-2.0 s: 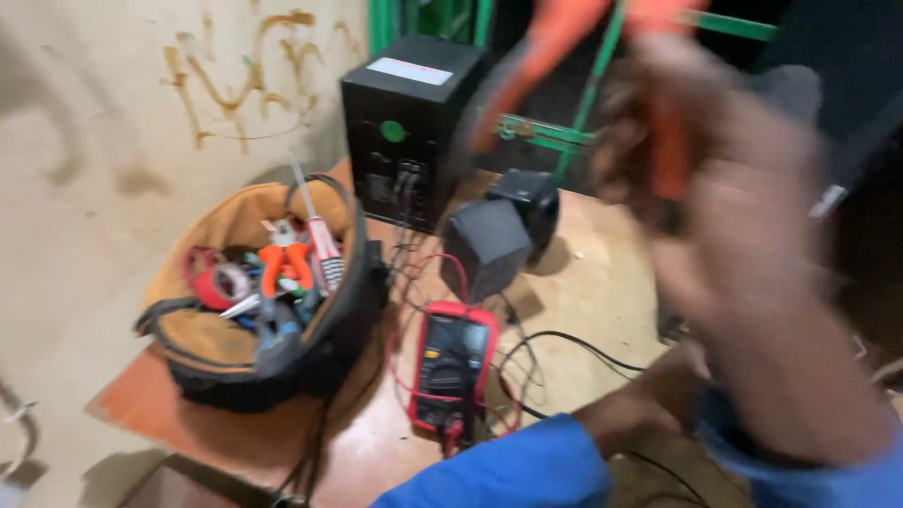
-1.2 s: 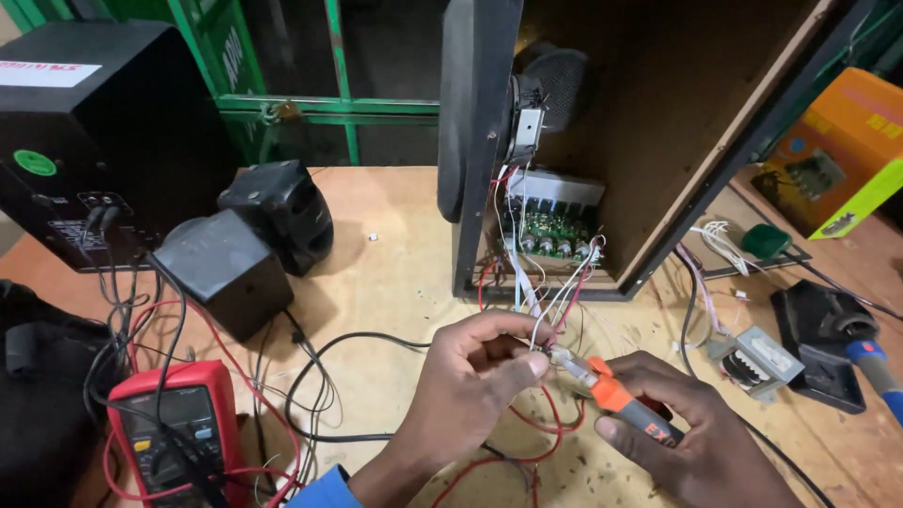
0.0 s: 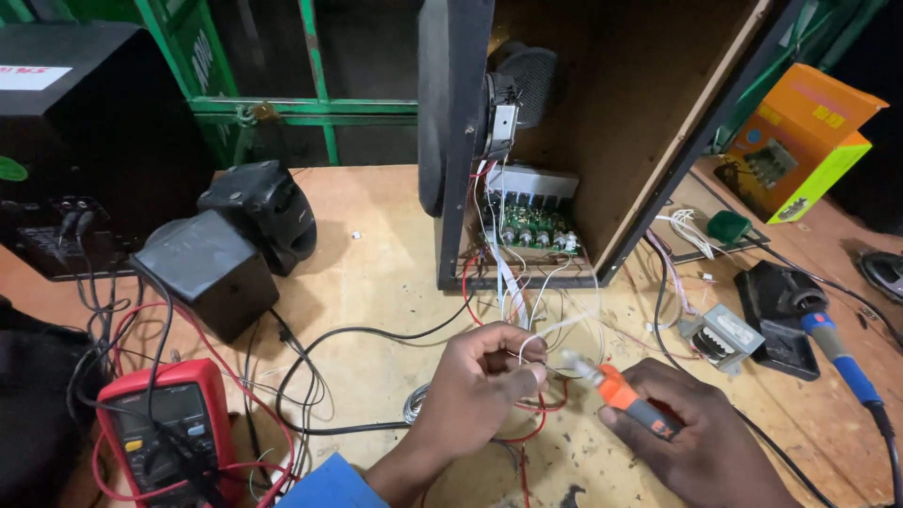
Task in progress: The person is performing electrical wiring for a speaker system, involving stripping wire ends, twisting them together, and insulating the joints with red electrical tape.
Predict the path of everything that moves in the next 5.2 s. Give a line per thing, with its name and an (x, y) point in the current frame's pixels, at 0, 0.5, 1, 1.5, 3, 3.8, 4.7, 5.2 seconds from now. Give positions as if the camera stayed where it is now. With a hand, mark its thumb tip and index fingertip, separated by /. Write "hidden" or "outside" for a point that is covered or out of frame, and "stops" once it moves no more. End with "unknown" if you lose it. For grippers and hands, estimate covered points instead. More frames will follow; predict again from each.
orange-handled cutting pliers: (617, 389) (599, 374) (608, 382) (552, 285) hidden hidden hidden hidden
thin white wire: (536, 337) (523, 351) (532, 356) hidden (566, 317) (578, 290) (553, 289) (549, 289)
thin red wire: hidden hidden hidden hidden hidden (609, 335) (573, 278) (561, 270)
thin white wire: hidden hidden hidden hidden (656, 358) (614, 350) (598, 333) (594, 339)
left hand: (541, 369)/(545, 355) (556, 385)/(543, 361) (566, 396)/(563, 375) (515, 320)/(535, 331) (565, 340)/(590, 361) (588, 299)/(594, 322) (586, 302)/(587, 304) (573, 309)/(570, 299)
right hand: (602, 413)/(621, 426) (560, 396)/(573, 394) (588, 397)/(584, 384) (555, 328)/(557, 320) (618, 309)/(616, 315) (598, 278)/(587, 283) (591, 306)/(589, 322) (586, 328)/(580, 329)

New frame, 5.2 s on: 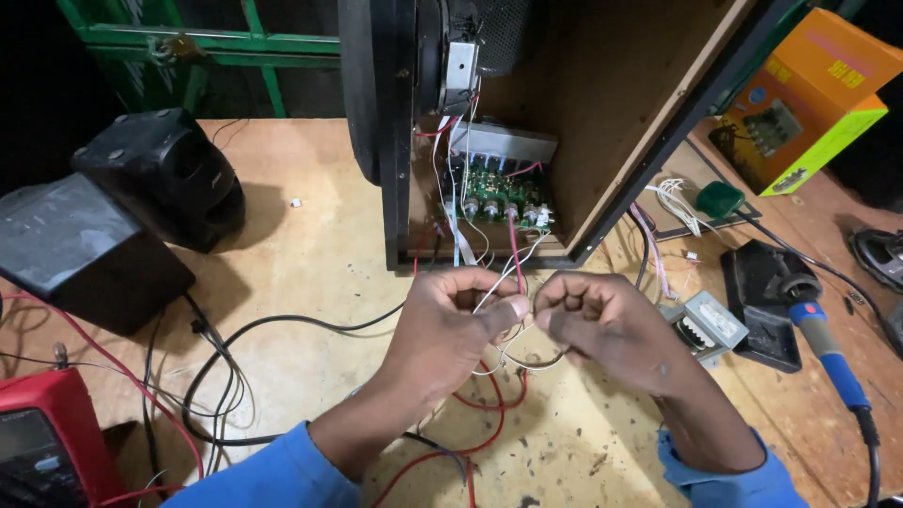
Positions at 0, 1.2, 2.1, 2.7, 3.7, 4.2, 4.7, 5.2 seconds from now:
green amplifier circuit board with heatsink: (502, 182) (502, 182) (495, 174) (503, 146) (496, 158) (480, 150) (478, 140) (485, 153)
thin white wire: (498, 282) (625, 318) (653, 282) (654, 244) (655, 240) (639, 235) (690, 217) (715, 232)
thin red wire: (515, 258) (721, 305) (573, 232) (572, 215) hidden hidden hidden (631, 221)
thin white wire: (533, 365) hidden (655, 360) stops
left hand: (524, 308)/(522, 294) (591, 407)/(587, 391) (540, 227)/(545, 203) (521, 184)/(526, 164) (540, 227)/(541, 178) (521, 215)/(529, 179) (519, 194)/(519, 153) (508, 228)/(496, 224)
right hand: (542, 325)/(535, 326) (791, 331)/(769, 333) (575, 255)/(575, 269) (597, 263)/(584, 288) (587, 262)/(572, 284) (589, 265)/(568, 282) (652, 235)/(628, 244) (683, 228)/(664, 254)

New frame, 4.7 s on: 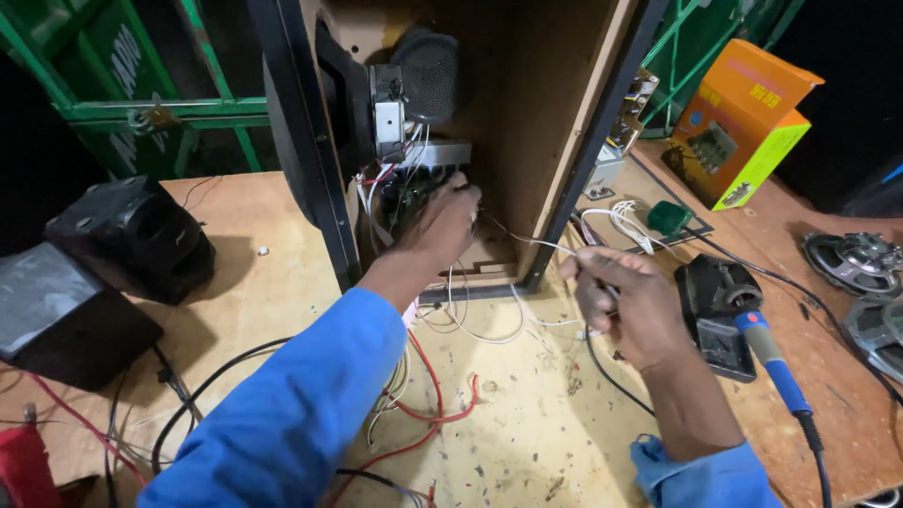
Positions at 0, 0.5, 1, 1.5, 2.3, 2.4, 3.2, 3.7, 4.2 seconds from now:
green amplifier circuit board with heatsink: (427, 181) (434, 193) (433, 193) (426, 198) (426, 198) (426, 198) (427, 188) (436, 196) (431, 214)
thin white wire: (547, 244) (564, 246) (567, 262) (560, 276) (556, 295) stops
thin red wire: hidden (561, 246) (568, 248) (565, 267) hidden hidden (570, 313) hidden hidden
thin white wire: (497, 339) (497, 339) (497, 339) (464, 326) (483, 340) (487, 338) (491, 350) (459, 374) (425, 314)
left hand: (468, 227)/(466, 190) (460, 260)/(450, 256) (461, 275)/(455, 254) (482, 335)/(501, 327) (480, 412)/(503, 367) (478, 357)/(478, 322) (479, 236)/(464, 228) (476, 265)/(469, 256) (411, 341)/(429, 331)
right hand: (582, 258)/(561, 267) (606, 249)/(594, 274) (615, 241)/(614, 267) (610, 263)/(612, 263) (470, 302)/(463, 316) (474, 309)/(465, 319) (475, 325)/(461, 332) (479, 395)/(445, 415) (454, 312)/(432, 284)

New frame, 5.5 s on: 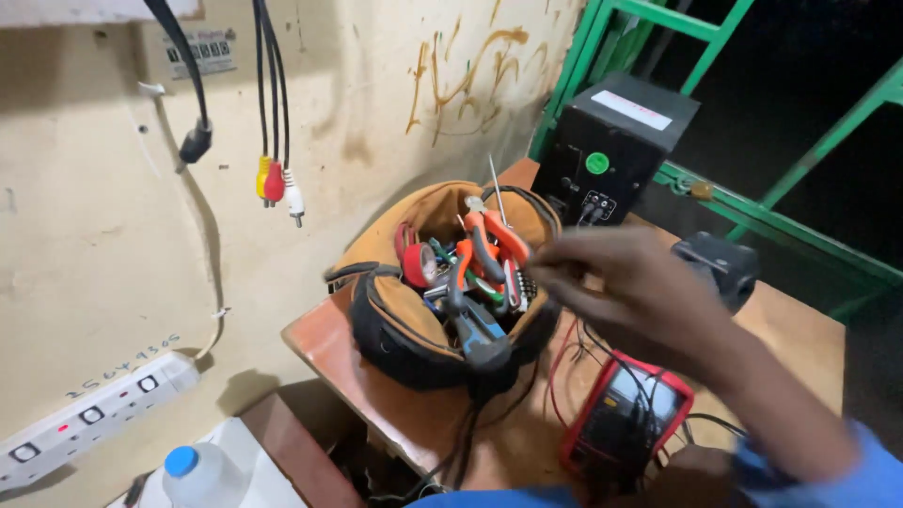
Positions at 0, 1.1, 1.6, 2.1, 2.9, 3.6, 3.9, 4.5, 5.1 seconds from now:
roll of red electrical tape: (419, 264) hidden hidden outside outside outside outside outside outside
red-handled scissors: (405, 238) hidden outside outside outside outside outside outside outside
right hand: (533, 281)/(531, 288) (593, 162)/(583, 164) outside outside outside outside outside outside outside

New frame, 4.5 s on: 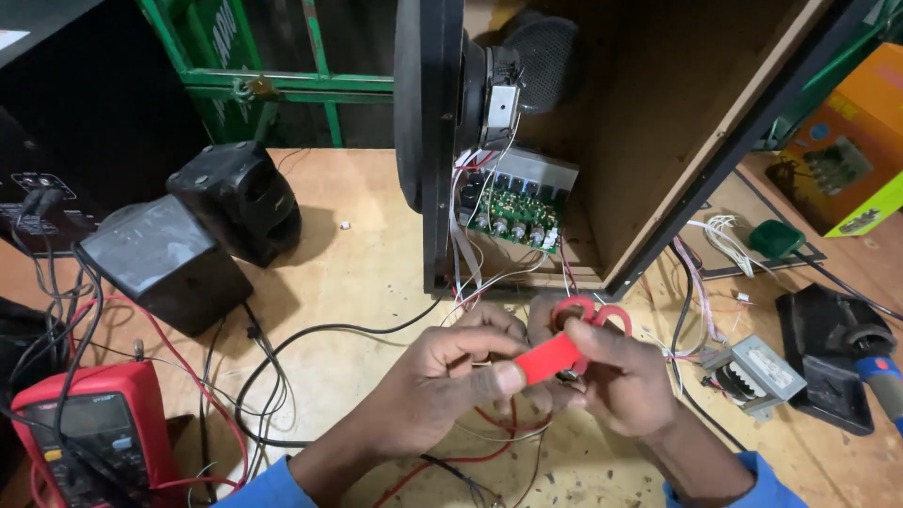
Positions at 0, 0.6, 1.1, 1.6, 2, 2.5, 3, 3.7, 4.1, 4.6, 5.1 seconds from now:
roll of red electrical tape: (546, 361) (533, 356) (514, 337) (499, 312) (498, 310) (496, 312) (497, 307) (487, 323) (486, 317) (451, 373) (487, 359)
red-handled scissors: (590, 322) (581, 321) (582, 339) (547, 353) (538, 359) (533, 367) (536, 362) (534, 368) (536, 343) (531, 355) (549, 350)
thin white wire: (501, 277) (504, 274) (508, 275) (522, 267) (521, 265) (521, 268) (522, 267) (506, 272) (505, 273) (498, 275) (506, 274)
left hand: (520, 371)/(537, 371) (513, 362)/(537, 366) (505, 352)/(512, 333) (476, 329)/(460, 298) (470, 329)/(457, 301) (473, 330)/(457, 290) (475, 331)/(476, 302) (455, 323)/(459, 330) (467, 330)/(472, 347) (453, 325)/(450, 337) (497, 364)/(483, 284)
right hand: (559, 336)/(533, 353) (553, 327)/(524, 327) (536, 348)/(521, 358) (503, 342)/(478, 333) (498, 347)/(477, 330) (491, 348)/(477, 321) (492, 346)/(476, 319) (489, 353)/(474, 336) (496, 335)/(494, 320) (482, 353)/(485, 329) (492, 356)/(481, 339)

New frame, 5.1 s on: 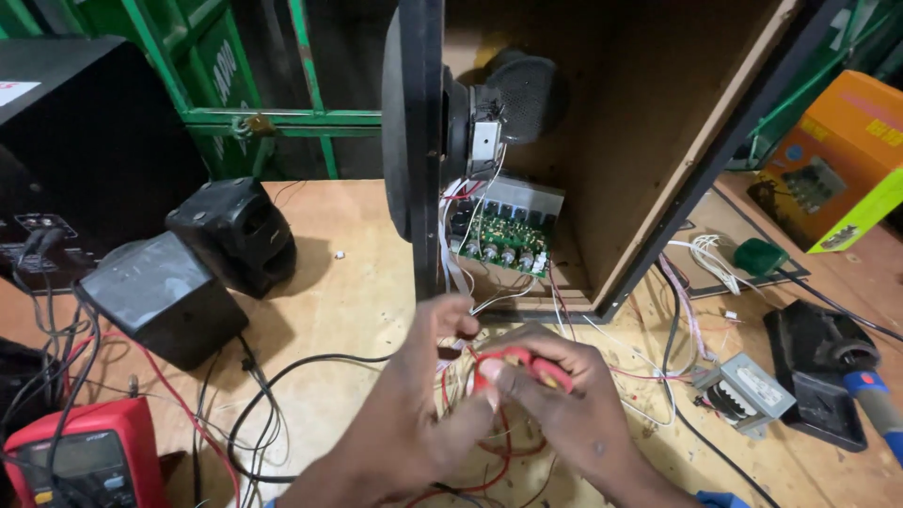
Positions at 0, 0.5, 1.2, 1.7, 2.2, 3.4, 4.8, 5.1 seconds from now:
roll of red electrical tape: (483, 381) (474, 367) (442, 359) (412, 357) (421, 338) (438, 356) (397, 335) (394, 338)
red-handled scissors: (543, 371) (544, 373) (587, 336) (533, 352) (542, 375) (567, 393) (620, 361) (672, 358)
small piece of red tape: hidden hidden hidden hidden (438, 288) (458, 324) (412, 287) (397, 285)
left hand: (492, 386)/(476, 308) (499, 358)/(506, 362) (443, 335)/(452, 330) (416, 334)/(439, 335) (427, 324)/(452, 315) (446, 357)/(480, 309) (416, 335)/(432, 277) (404, 334)/(407, 288)
right hand: (488, 379)/(477, 362) (494, 366)/(491, 356) (567, 320)/(542, 318) (521, 366)/(544, 345) (540, 392)/(557, 382) (586, 399)/(546, 383) (643, 374)/(627, 361) (703, 377)/(688, 373)

